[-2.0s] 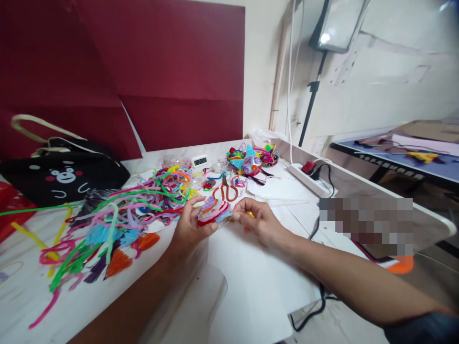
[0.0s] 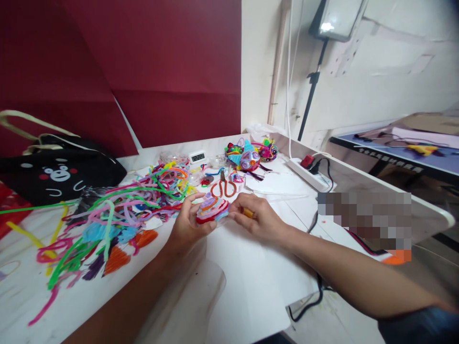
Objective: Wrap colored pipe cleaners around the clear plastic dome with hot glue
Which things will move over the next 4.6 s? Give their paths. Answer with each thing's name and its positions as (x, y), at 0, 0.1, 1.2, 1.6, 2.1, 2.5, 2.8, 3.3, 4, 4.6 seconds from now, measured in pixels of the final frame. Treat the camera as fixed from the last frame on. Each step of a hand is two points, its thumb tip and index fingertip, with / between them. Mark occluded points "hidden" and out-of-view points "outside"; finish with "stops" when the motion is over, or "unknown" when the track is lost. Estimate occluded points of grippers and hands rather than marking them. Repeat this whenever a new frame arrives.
right hand: (230, 214)/(234, 218) (232, 215)/(234, 220) (228, 220)/(237, 215) (229, 220)/(233, 204) stops

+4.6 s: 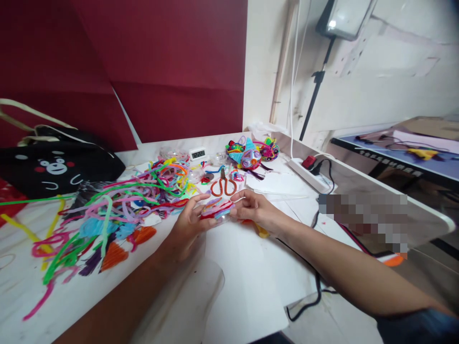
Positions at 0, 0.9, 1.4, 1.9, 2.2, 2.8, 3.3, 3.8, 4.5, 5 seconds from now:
clear plastic dome wrapped with pipe cleaners: (217, 208) (215, 209) (203, 201) (197, 199) (188, 194) (189, 193) (192, 195) (194, 196) stops
yellow hot glue gun: (260, 229) (260, 229) (260, 229) (246, 212) (248, 199) (254, 182) (248, 196) (247, 200) (247, 207) (247, 210)
left hand: (220, 219)/(211, 197) (221, 220)/(212, 197) (205, 209)/(198, 191) (202, 207)/(192, 188) (194, 202)/(182, 187) (194, 200)/(181, 187) (197, 203)/(186, 189) (197, 204)/(187, 190) stops
right hand: (228, 216)/(233, 201) (226, 223)/(233, 202) (248, 204)/(250, 202) (250, 226)/(257, 219) (255, 207)/(257, 206) (250, 198)/(255, 192) (245, 214)/(247, 201) (245, 220)/(245, 213) (247, 226)/(246, 221) (250, 228)/(246, 221)

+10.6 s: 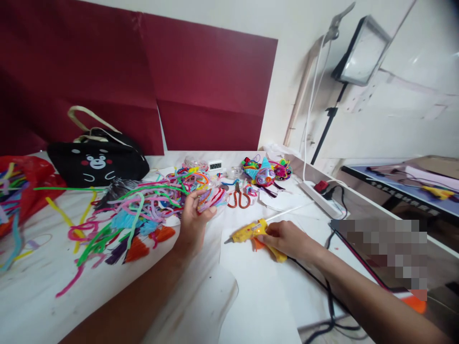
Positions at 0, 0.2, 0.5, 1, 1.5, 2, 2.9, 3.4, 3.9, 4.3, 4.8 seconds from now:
clear plastic dome wrapped with pipe cleaners: (212, 199) (215, 201) (220, 206) (223, 208) (226, 210) (229, 211) (234, 218) (234, 216) (238, 215) (257, 189) (261, 187)
left hand: (215, 206)/(204, 193) (220, 209)/(209, 194) (226, 214)/(213, 196) (229, 217)/(217, 199) (233, 220)/(220, 200) (235, 223)/(224, 203) (236, 228)/(231, 204) (234, 224)/(229, 203) (235, 216)/(229, 205) (220, 205)/(222, 201) (215, 202)/(217, 205)
right hand: (259, 237)/(266, 245) (256, 225)/(258, 228) (237, 216)/(240, 217) (241, 215)/(241, 218) (243, 216)/(244, 219) (242, 218)/(248, 206) (244, 227)/(245, 207) (243, 229)/(248, 205) (244, 219)/(250, 205) (271, 194)/(275, 183) (275, 188)/(272, 187)

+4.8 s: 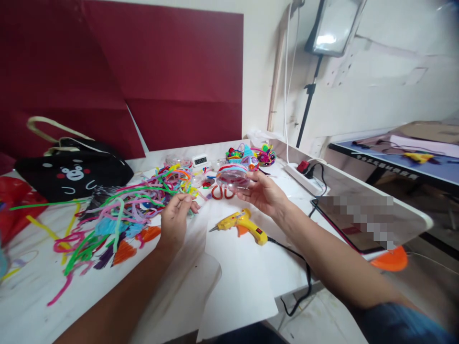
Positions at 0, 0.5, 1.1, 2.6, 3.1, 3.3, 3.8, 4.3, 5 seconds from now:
clear plastic dome wrapped with pipe cleaners: (234, 177) (213, 180) (201, 180) (203, 184) (200, 187) (199, 187) (201, 181) (199, 185) (198, 189)
left hand: (190, 197)/(193, 200) (198, 187)/(197, 183) (205, 187)/(194, 172) (205, 195)/(191, 175) (203, 190)/(193, 178) (203, 191)/(191, 178) (201, 191)/(191, 177) (205, 193)/(194, 178) (205, 195)/(196, 181)
right hand: (246, 175)/(246, 175) (221, 176)/(230, 169) (205, 189)/(215, 168) (209, 197)/(212, 173) (208, 202)/(206, 179) (208, 203)/(206, 182) (206, 194)/(215, 171) (205, 195)/(214, 173) (208, 198)/(212, 177)

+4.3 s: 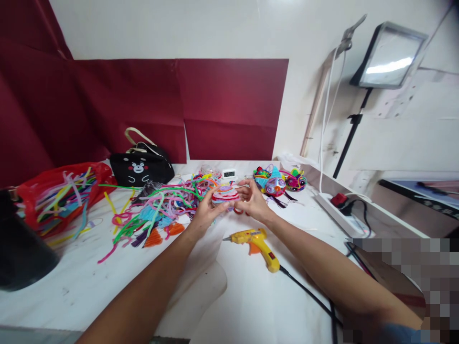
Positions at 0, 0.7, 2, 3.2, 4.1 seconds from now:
clear plastic dome wrapped with pipe cleaners: (226, 194) (224, 197) (225, 197) (226, 202) (219, 205)
left hand: (229, 202)/(223, 187) (230, 205)/(223, 190) (229, 204)/(223, 191) (233, 212)/(226, 195) (229, 204)/(224, 194)
right hand: (229, 205)/(241, 187) (231, 208)/(238, 189) (232, 207)/(238, 187) (234, 211)/(232, 190) (189, 197)/(182, 202)

